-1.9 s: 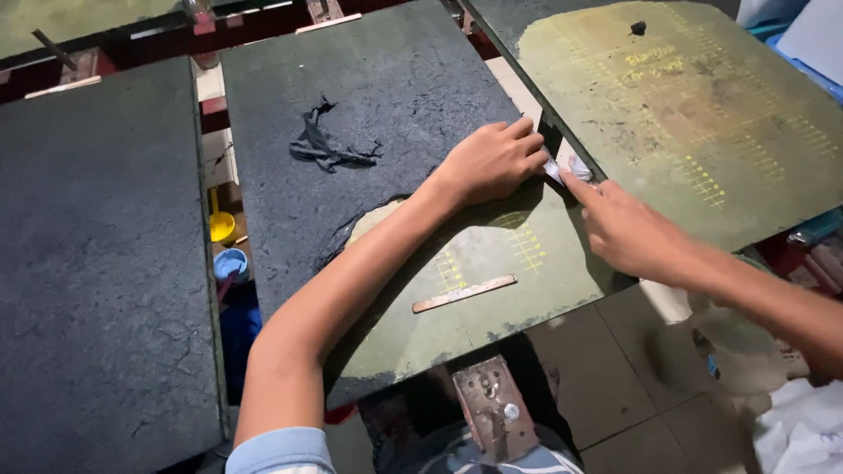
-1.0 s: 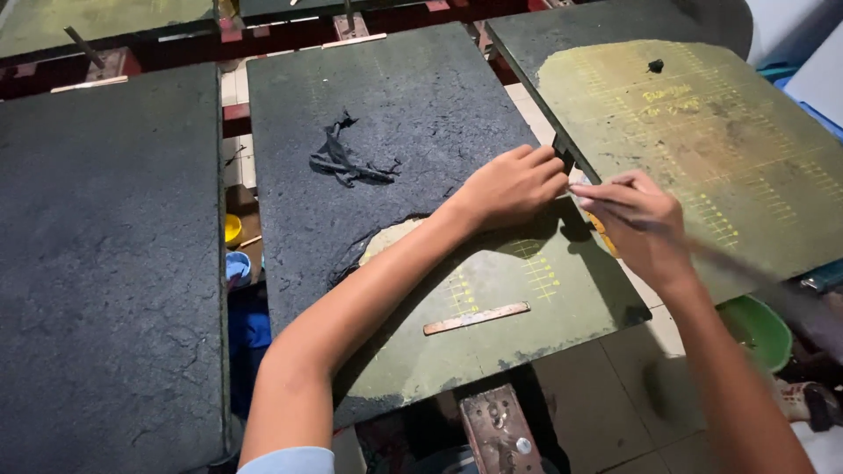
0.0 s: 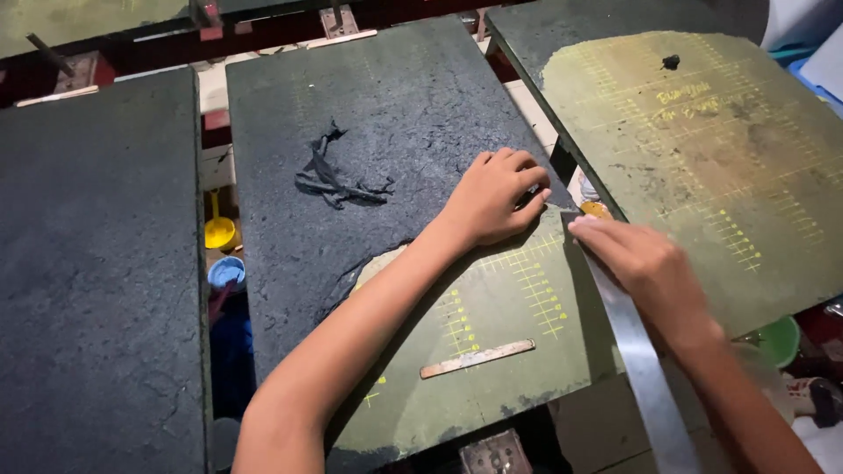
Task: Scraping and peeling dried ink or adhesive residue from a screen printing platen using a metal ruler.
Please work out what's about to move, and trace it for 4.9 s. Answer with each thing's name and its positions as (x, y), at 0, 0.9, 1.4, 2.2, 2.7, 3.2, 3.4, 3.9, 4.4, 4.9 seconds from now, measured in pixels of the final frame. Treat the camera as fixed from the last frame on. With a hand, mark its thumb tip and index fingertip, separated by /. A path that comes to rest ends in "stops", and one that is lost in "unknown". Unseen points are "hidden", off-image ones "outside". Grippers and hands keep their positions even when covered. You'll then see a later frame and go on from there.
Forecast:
long metal ruler: (635, 349) (615, 345) (640, 348) (657, 349) (682, 339) (655, 345) (686, 340) (660, 342) (648, 347) (603, 349)
right hand: (601, 246)/(574, 228) (592, 237)/(564, 223) (592, 235)/(569, 222) (600, 253)/(576, 224) (598, 237)/(580, 215) (588, 237)/(568, 210) (606, 230)/(584, 212) (594, 223)/(563, 218) (590, 244)/(564, 228) (590, 246)/(565, 231)

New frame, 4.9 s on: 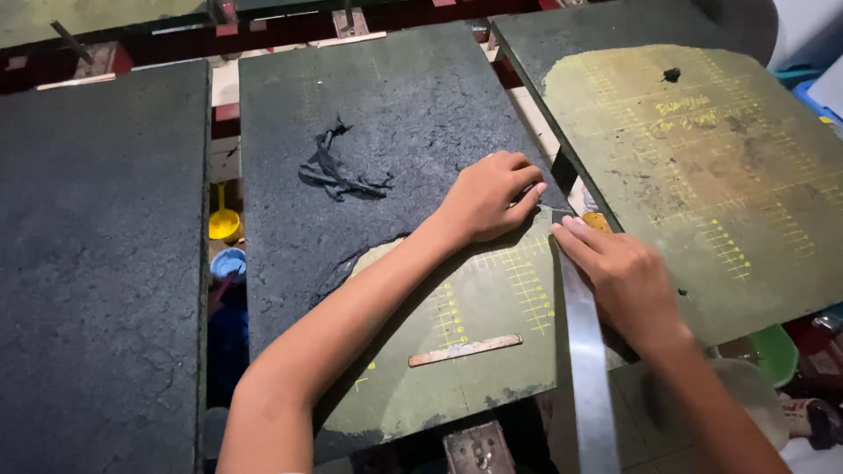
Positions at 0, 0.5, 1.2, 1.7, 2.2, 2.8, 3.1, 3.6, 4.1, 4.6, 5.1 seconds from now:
long metal ruler: (587, 349) (610, 341) (687, 293) (690, 296) (683, 325) (689, 332) (698, 333) (690, 335) (683, 344) (691, 344) (697, 346)
left hand: (539, 191)/(535, 190) (540, 193)/(536, 189) (551, 206)/(550, 204) (548, 202)/(545, 204) (548, 200)/(546, 192) (557, 182)/(561, 188) (554, 203)/(548, 206) (539, 201)/(547, 192) (560, 167)/(564, 167) (551, 203)/(552, 205) (538, 204)/(555, 190)
right hand: (580, 248)/(556, 232) (585, 221)/(565, 203) (622, 192)/(619, 177) (616, 193)/(611, 183) (626, 198)/(622, 181) (627, 202)/(623, 188) (628, 201)/(626, 186) (625, 203)/(624, 184) (619, 205)/(617, 189) stops

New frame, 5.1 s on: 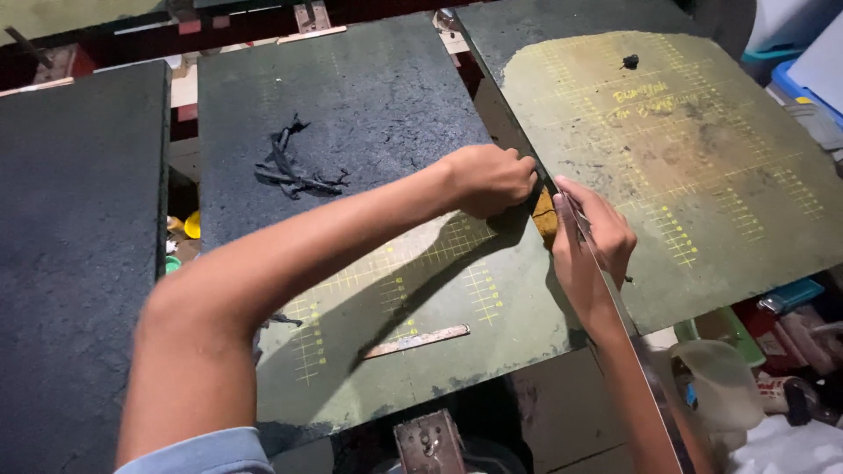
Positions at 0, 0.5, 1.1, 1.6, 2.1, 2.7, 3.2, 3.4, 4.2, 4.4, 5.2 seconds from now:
long metal ruler: (630, 329) (632, 334) (635, 331) (649, 307) (697, 302) (653, 238) (617, 214) (610, 209) (580, 194) (580, 190) (575, 255)
left hand: (496, 194)/(512, 180) (497, 180)/(499, 186) (513, 199)/(513, 188) (505, 190)/(520, 175) (527, 144)/(525, 132) (356, 189)/(354, 161) (276, 167)/(264, 180) (286, 157)/(258, 180) (295, 187)/(273, 191) (297, 221)/(272, 225) (282, 196)/(251, 152)
right hand: (559, 194)/(556, 180) (563, 195)/(561, 179) (564, 195)/(559, 180) (569, 191)/(567, 175) (597, 183)/(596, 168) (604, 197)/(604, 185) (597, 200)/(594, 186) (596, 200)/(592, 186) (589, 202)/(574, 194) (577, 206)/(589, 199) (564, 248)/(562, 220)

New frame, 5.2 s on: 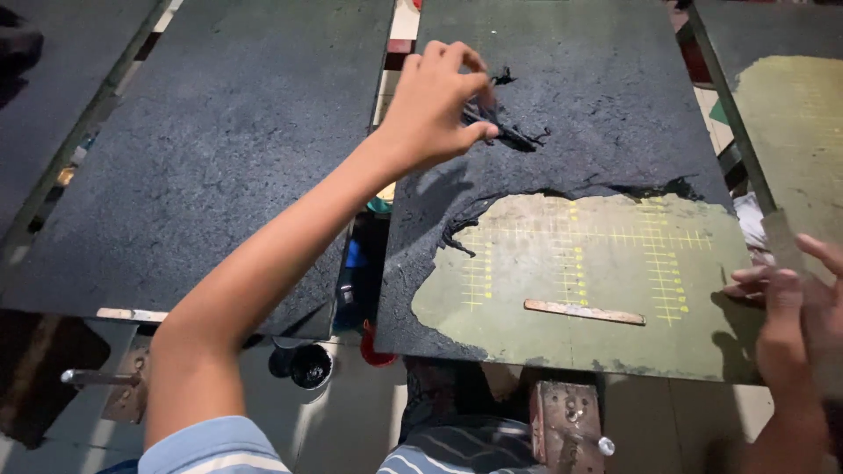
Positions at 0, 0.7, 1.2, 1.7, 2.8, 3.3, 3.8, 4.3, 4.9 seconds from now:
long metal ruler: (797, 283) (795, 379) (688, 329) (635, 304) (585, 318) (574, 304) (584, 270) (583, 234) (578, 222)
left hand: (495, 131)/(489, 80) (470, 162)/(456, 155) (483, 235)/(435, 218) (457, 209)/(438, 214) (465, 196)/(447, 200) (467, 200)/(441, 197) (463, 194)/(439, 201) stops
right hand: (789, 270)/(788, 241) (741, 267)/(752, 236) (555, 266)/(537, 242) (529, 244)/(510, 212) (497, 250)/(502, 235) (475, 234)/(479, 233) (496, 225)/(491, 232) (477, 221)/(488, 229) (486, 232)/(490, 229)

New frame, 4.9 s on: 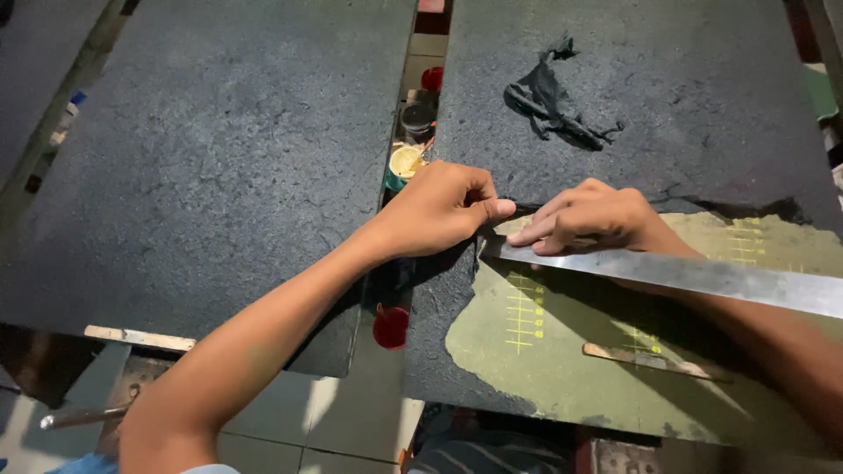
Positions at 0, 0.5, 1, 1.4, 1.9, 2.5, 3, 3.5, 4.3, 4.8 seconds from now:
long metal ruler: (672, 273) (682, 262) (684, 274) (687, 262) (691, 258) (767, 209) (754, 232) (731, 295) (706, 334) (712, 317)
left hand: (511, 206)/(482, 221) (509, 205)/(483, 223) (511, 204)/(488, 221) (512, 201)/(487, 220) (508, 193)/(481, 216) (539, 220)/(504, 187) (531, 196)/(511, 197) (531, 195)/(522, 196) stops
right hand: (545, 272)/(547, 265) (548, 245)/(546, 250) (550, 239)/(543, 248) (558, 241)/(574, 242) (582, 272)/(583, 228) (633, 158)/(656, 162) (609, 202)/(631, 195) (574, 263)/(580, 238) (573, 227)/(597, 236) (562, 221)/(584, 231)

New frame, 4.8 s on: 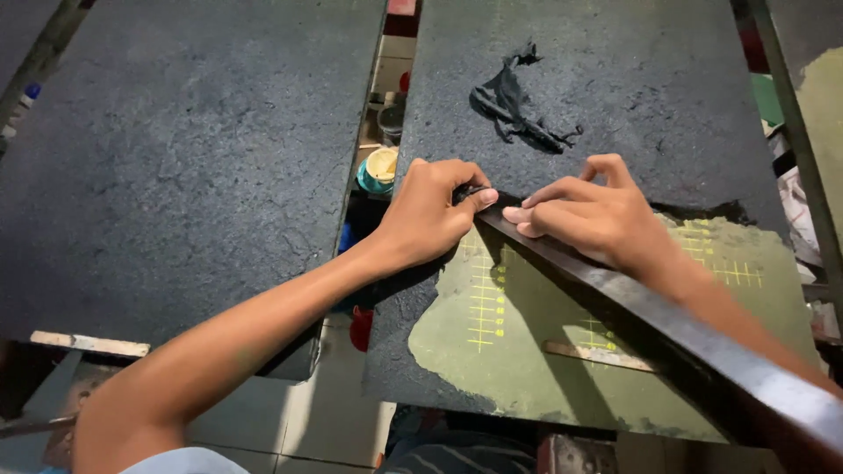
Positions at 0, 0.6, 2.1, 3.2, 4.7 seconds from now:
long metal ruler: (659, 313) (630, 332) (656, 334) (647, 292) (657, 234)
right hand: (521, 222)/(543, 232) (523, 231)/(534, 233) (507, 242)/(520, 253) (508, 230)/(521, 241) (573, 225)/(584, 213)

